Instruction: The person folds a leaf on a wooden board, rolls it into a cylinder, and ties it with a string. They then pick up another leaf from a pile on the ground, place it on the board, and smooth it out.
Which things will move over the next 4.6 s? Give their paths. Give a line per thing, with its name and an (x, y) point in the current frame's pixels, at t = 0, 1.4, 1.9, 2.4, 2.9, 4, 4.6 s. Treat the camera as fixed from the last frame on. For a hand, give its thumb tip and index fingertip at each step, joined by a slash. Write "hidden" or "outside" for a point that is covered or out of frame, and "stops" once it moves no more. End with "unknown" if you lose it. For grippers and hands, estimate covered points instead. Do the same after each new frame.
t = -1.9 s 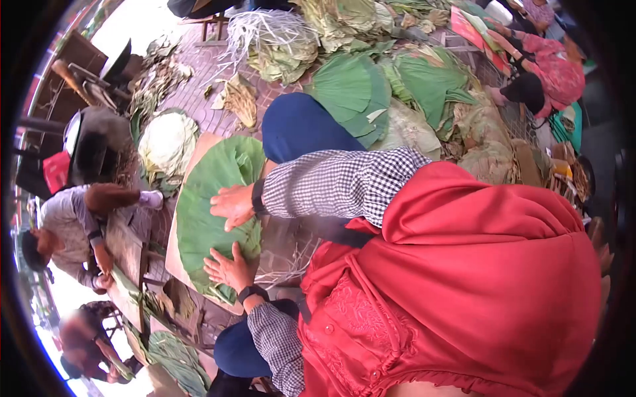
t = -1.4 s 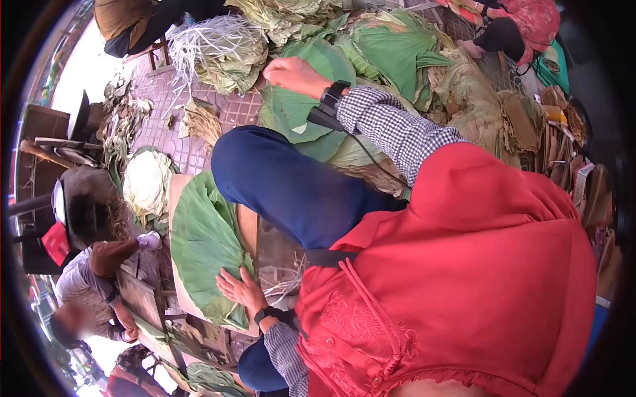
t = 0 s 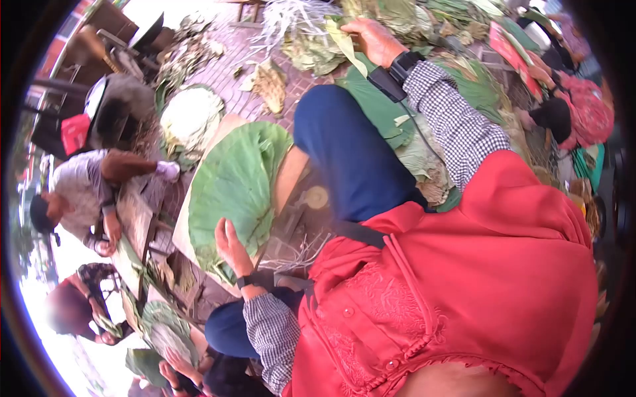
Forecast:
stack of large green lotus leaves: (236, 191) (236, 191) (236, 191) (236, 191) (236, 191) (237, 213) (225, 196)
single green lotus leaf: (348, 48) (222, 202) (227, 198) (228, 194) (228, 194) (232, 191) (232, 176)
left hand: (229, 223)/(223, 219) (191, 258)/(205, 245) (217, 247)/(212, 247) (236, 223)/(211, 217) (235, 238)/(210, 246) (221, 244)/(223, 245) (209, 229)/(211, 227)
right hand: (342, 26)/(338, 28) (257, 151)/(256, 153) (264, 140)/(260, 138) (239, 217)/(223, 201) unknown

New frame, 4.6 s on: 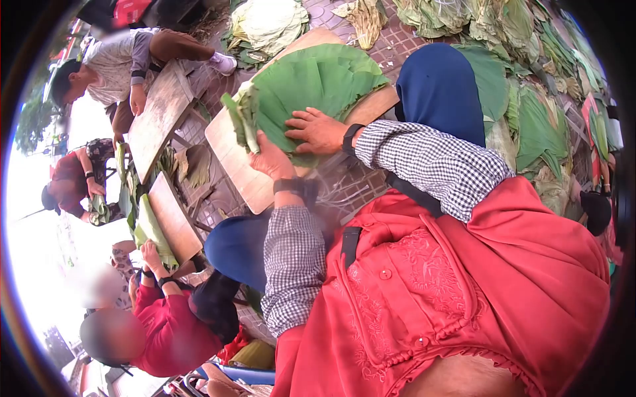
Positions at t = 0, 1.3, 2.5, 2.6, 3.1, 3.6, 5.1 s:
stack of large green lotus leaves: (288, 104) (303, 94) (273, 108) (274, 109) (272, 111) (281, 109) (302, 96)
single green lotus leaf: (308, 87) (326, 72) hidden hidden hidden hidden hidden
left hand: (258, 132)/(260, 131) (323, 120)/(302, 104) (333, 132)/(314, 111) (333, 133)/(318, 114) (314, 132)/(305, 122) (300, 134)/(285, 123) (317, 115)/(296, 103)
right hand: (301, 151)/(288, 133) (315, 113)/(310, 107) (310, 120)/(300, 107) (312, 127)/(297, 116) (312, 127)/(304, 113) (314, 151)/(302, 139) (304, 121)/(292, 101)

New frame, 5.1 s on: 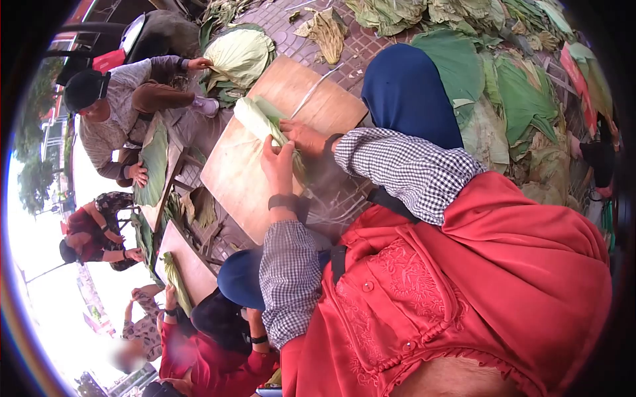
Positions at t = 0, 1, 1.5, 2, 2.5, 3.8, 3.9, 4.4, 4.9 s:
stack of large green lotus leaves: (270, 132) (271, 130) (274, 133) (262, 152) (274, 167) (283, 165) stops
white string: (309, 94) (309, 94) (301, 106) (281, 157) (281, 132) (279, 145) (277, 143) (272, 150) (273, 147)
left hand: (291, 144)/(271, 136) (295, 147)/(294, 137) (259, 151)/(256, 139) (273, 189)/(272, 188) (272, 192)/(266, 195) (269, 157)/(278, 155) (271, 156)/(279, 154) (266, 159)/(269, 153) (279, 162)/(267, 151)
right hand: (282, 152)/(267, 136) (287, 140)/(280, 126) (294, 139)/(301, 121) (279, 148)/(273, 136) (291, 157)/(288, 141) (277, 139)/(280, 136) (272, 146)/(273, 145) (274, 158)/(268, 154) (267, 152)/(268, 150)

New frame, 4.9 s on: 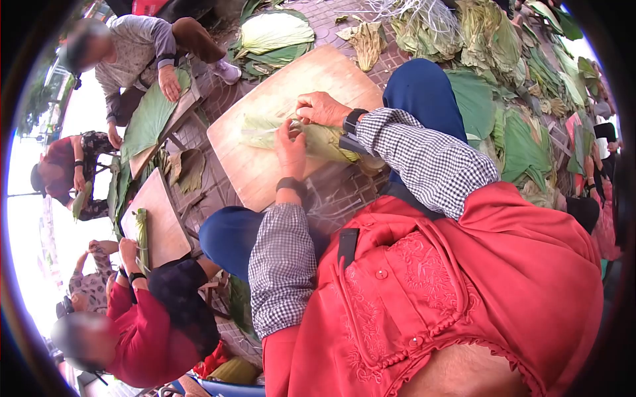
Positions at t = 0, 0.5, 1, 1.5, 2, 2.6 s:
left hand: (301, 135)/(292, 120) (298, 138)/(291, 133) (298, 132)/(295, 129) (289, 130)/(297, 130) (294, 137)/(294, 136) (301, 122)/(298, 119)
right hand: (298, 116)/(298, 116) (289, 118)/(289, 119) (300, 126)/(301, 124) (302, 135)/(304, 127) (310, 118)/(314, 115) (320, 114)/(320, 113)

